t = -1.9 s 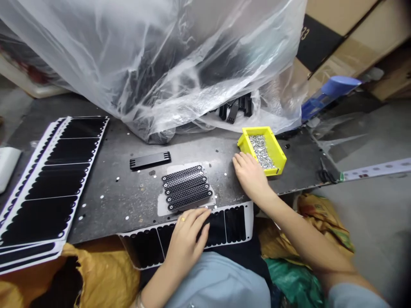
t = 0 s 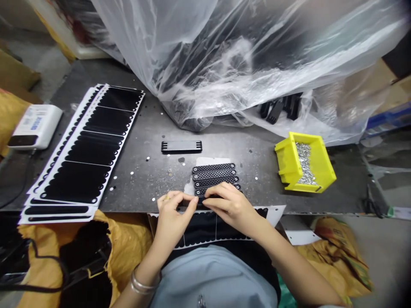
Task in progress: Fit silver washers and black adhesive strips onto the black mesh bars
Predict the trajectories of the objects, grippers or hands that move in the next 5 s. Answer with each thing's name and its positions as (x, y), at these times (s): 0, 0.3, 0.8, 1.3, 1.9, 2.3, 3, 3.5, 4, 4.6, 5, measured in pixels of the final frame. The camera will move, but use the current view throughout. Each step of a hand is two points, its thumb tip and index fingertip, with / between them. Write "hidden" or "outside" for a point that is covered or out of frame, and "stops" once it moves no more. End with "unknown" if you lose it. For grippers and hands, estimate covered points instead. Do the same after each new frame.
black adhesive strip: (209, 204) (216, 199) stops
black adhesive strip: hidden hidden hidden (312, 222) (207, 194) (215, 192) stops
black adhesive strip: hidden hidden hidden hidden hidden hidden (245, 216) (223, 189) (203, 185) (215, 182) (212, 183)
left hand: (195, 199)/(194, 204) (195, 198)/(192, 204) (230, 210)/(233, 205) (246, 206)/(250, 202) (192, 191)/(195, 194) (194, 191)/(193, 196) (235, 226)/(244, 225) (208, 204)/(212, 202) (193, 184)/(193, 189) (193, 183)/(191, 187) (213, 219)/(218, 218)
right hand: (210, 205)/(204, 205) (238, 195)/(234, 194) (269, 209)/(261, 201) (308, 229)/(309, 223) (201, 197)/(199, 197) (229, 190)/(227, 188) (251, 218)/(245, 208) (232, 195)/(223, 188) (200, 187)/(198, 188) (235, 179)/(228, 178) (238, 219)/(234, 208)

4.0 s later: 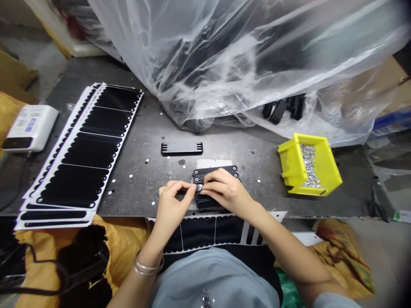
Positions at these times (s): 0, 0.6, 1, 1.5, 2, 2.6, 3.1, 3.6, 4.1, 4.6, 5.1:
white backing sheet of black adhesive strips: (212, 232) (212, 232) (217, 230) (218, 237) (215, 230) stops
black adhesive strip: (204, 189) (219, 185) (231, 183) stops
black adhesive strip: hidden hidden hidden (255, 239) (207, 182) (203, 181) (214, 177) (225, 175) stops
left hand: (194, 187)/(194, 193) (194, 186)/(192, 191) (214, 224)/(220, 224) (223, 228)/(234, 228) (190, 177)/(192, 179) (192, 178)/(193, 182) (193, 178)/(191, 183) (223, 205)/(220, 175) (220, 202)/(222, 176) unknown
right hand: (202, 192)/(199, 192) (237, 183)/(230, 182) (240, 223)/(236, 213) (269, 238)/(265, 238) (206, 182)/(200, 183) (202, 184)/(198, 185) (234, 175)/(230, 175) (239, 186)/(240, 181) (242, 182)/(237, 182) (237, 182)/(239, 183) (243, 176)/(243, 180)

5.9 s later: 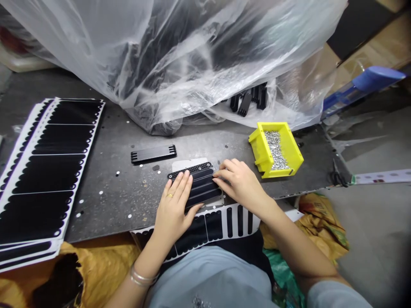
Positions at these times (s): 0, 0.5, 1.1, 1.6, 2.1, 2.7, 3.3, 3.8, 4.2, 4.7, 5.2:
white backing sheet of black adhesive strips: (201, 228) (201, 228) (201, 228) (201, 228) (201, 228) (201, 228) (201, 228) (201, 228) (205, 227) (210, 225) (207, 229)
black adhesive strip: (202, 175) (197, 182) (192, 181) (193, 180) (201, 181) (201, 175) (204, 173) (202, 173) (186, 181) stops
black adhesive strip: hidden hidden hidden hidden hidden hidden hidden hidden hidden (225, 223) (190, 173)
left hand: (199, 201)/(194, 176) (202, 199)/(198, 177) (199, 188)/(201, 178) (200, 187)/(201, 175) (203, 189)/(200, 171) (209, 200)/(204, 182) (208, 199)/(203, 179) (207, 198)/(205, 175) (216, 216)/(224, 203) (214, 221)/(222, 216) (158, 176)/(163, 173)
right hand: (214, 177)/(214, 177) (197, 194)/(204, 196) (215, 177)/(212, 177) (219, 186)/(211, 181) (208, 184)/(210, 182) (212, 177)/(217, 182) (214, 170)/(216, 176) (207, 168)/(215, 171) (240, 202)/(235, 200) (236, 225)/(231, 224) (188, 172)/(174, 165)

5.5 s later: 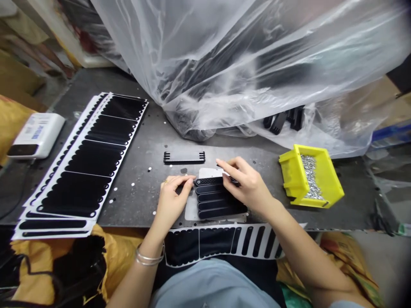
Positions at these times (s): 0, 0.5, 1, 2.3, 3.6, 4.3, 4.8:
white backing sheet of black adhesive strips: (220, 242) (220, 242) (220, 242) (220, 242) (220, 242) (229, 252) (222, 255)
black adhesive strip: (222, 212) (222, 212) (222, 212) (222, 212) (227, 221) hidden hidden
black adhesive strip: (213, 189) (213, 189) (213, 189) (213, 189) (218, 183) hidden hidden
black adhesive strip: (231, 179) (240, 175) (212, 182) (207, 182) (217, 175) hidden hidden
left hand: (193, 181)/(196, 179) (195, 180)/(197, 180) (204, 185)/(201, 190) (197, 180)/(197, 182) (221, 222)/(211, 178) (249, 255)/(251, 256) (263, 242)/(262, 244)
right hand: (227, 176)/(213, 163) (240, 174)/(231, 162) (218, 195)/(212, 200) (211, 185)/(206, 185) (213, 223)/(218, 170) (297, 263)/(288, 261) (274, 241)/(271, 234)

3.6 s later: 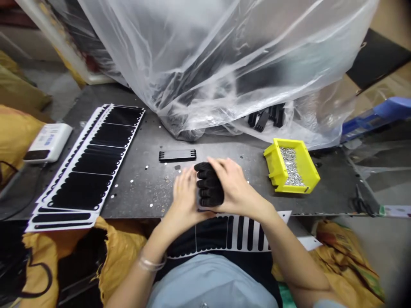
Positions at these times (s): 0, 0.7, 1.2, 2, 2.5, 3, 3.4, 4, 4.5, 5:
white backing sheet of black adhesive strips: (217, 234) (222, 241) (214, 240) (202, 236) (202, 236) (202, 236) (202, 233) (204, 237) stops
black adhesive strip: hidden hidden (250, 222) (201, 203) (205, 202) (208, 199) stops
black adhesive strip: hidden hidden hidden hidden hidden hidden (238, 226) (201, 197) (206, 195) (208, 193)
left hand: (212, 211)/(200, 169) (236, 235)/(238, 237) (244, 218)/(245, 222) (187, 200)/(191, 203) (192, 198)/(191, 204) (191, 198)/(189, 203) (228, 224)/(234, 223) (186, 194)/(188, 194) (191, 191)/(189, 199) (191, 190)/(188, 198)
right hand: (202, 209)/(203, 160) (277, 236)/(269, 236) (255, 219)/(250, 210) (201, 204)/(196, 204) (214, 203)/(211, 197) (236, 196)/(231, 191) (247, 224)/(241, 224) (201, 196)/(197, 197) (215, 193)/(211, 190) (228, 191)/(225, 192)

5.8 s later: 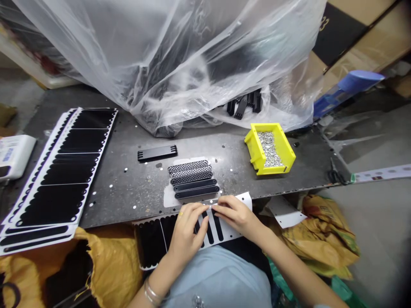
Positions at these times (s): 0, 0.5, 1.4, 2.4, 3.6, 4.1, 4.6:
black adhesive strip: (217, 223) (266, 179) (179, 182) (189, 180) stops
black adhesive strip: (208, 229) (208, 229) (208, 229) (208, 229) (173, 175) (184, 171) (188, 172)
left hand: (205, 218)/(210, 208) (211, 214)/(219, 202) (164, 182)/(172, 182) (168, 187)/(170, 185) (169, 176)/(172, 179) (171, 175)/(171, 181) (171, 173)/(171, 178)
right hand: (220, 213)/(212, 208) (278, 175)/(267, 177) (178, 184)/(174, 185) (216, 187)/(209, 186) (177, 178)/(177, 180) (203, 168)/(202, 170) (206, 169)/(200, 170)

